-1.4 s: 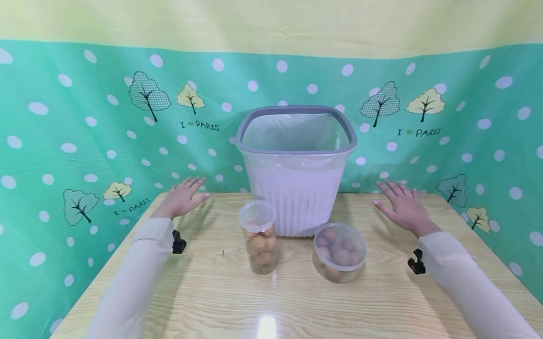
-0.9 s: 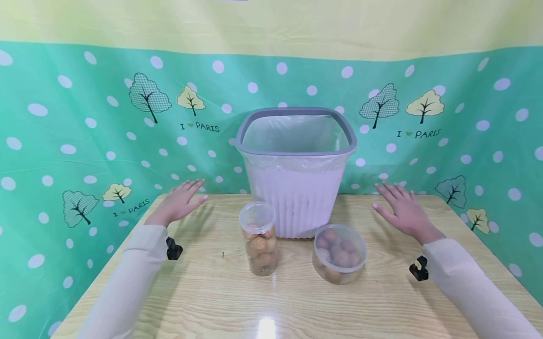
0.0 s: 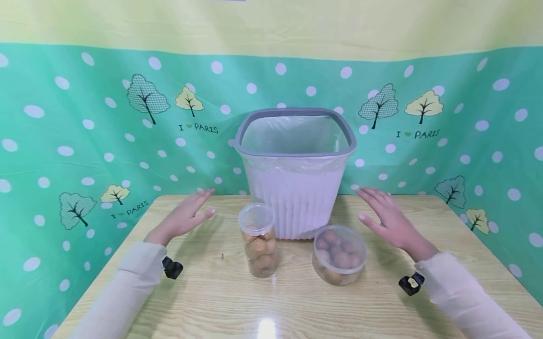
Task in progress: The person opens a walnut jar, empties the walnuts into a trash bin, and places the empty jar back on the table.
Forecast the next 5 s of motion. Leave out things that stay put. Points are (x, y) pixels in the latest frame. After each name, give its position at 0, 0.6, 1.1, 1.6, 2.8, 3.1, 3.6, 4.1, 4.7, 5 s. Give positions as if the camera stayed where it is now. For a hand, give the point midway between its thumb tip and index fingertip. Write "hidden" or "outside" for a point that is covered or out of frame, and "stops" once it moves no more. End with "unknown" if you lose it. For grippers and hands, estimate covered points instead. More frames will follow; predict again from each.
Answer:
clear round plastic jar lid: (256, 218) (256, 218) (256, 218) (256, 218) (256, 218) (256, 218) (256, 219) (257, 217) (266, 215) (275, 214)
left hand: (208, 201) (219, 215) (227, 227) (236, 236) (253, 244) (254, 247) (261, 252) stops
right hand: (357, 204) (344, 210) (332, 212) (316, 217) (262, 216) (254, 218) (250, 218) (251, 216) (259, 213) (269, 210)

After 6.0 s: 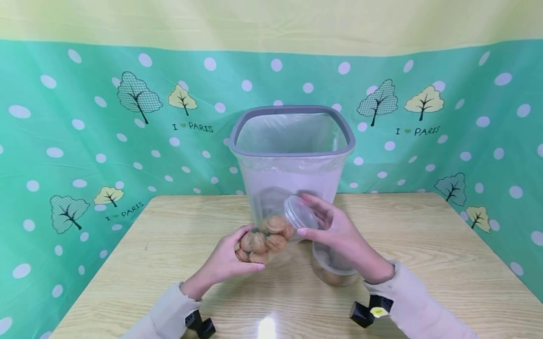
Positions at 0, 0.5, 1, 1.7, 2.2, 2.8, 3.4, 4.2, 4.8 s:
clear round plastic jar lid: (301, 216) (308, 216) (310, 216) (314, 215) (315, 217) (315, 217) (319, 220) (320, 225) (320, 227)
right hand: (298, 213) (307, 212) (309, 213) (313, 212) (314, 213) (314, 215) (317, 218) (319, 217) (319, 222)

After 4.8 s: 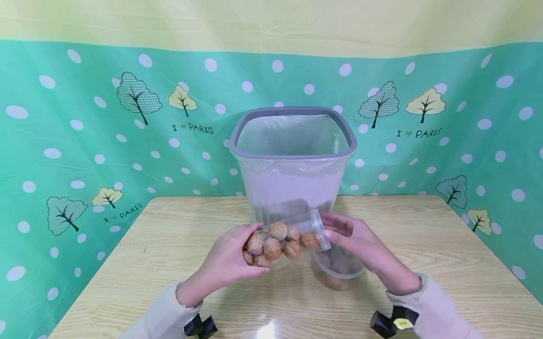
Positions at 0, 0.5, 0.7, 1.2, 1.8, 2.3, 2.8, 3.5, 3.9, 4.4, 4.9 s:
right hand: (320, 225) (320, 229) (320, 229) (319, 227) (321, 231) (321, 233) (322, 225) (320, 231) (321, 232) stops

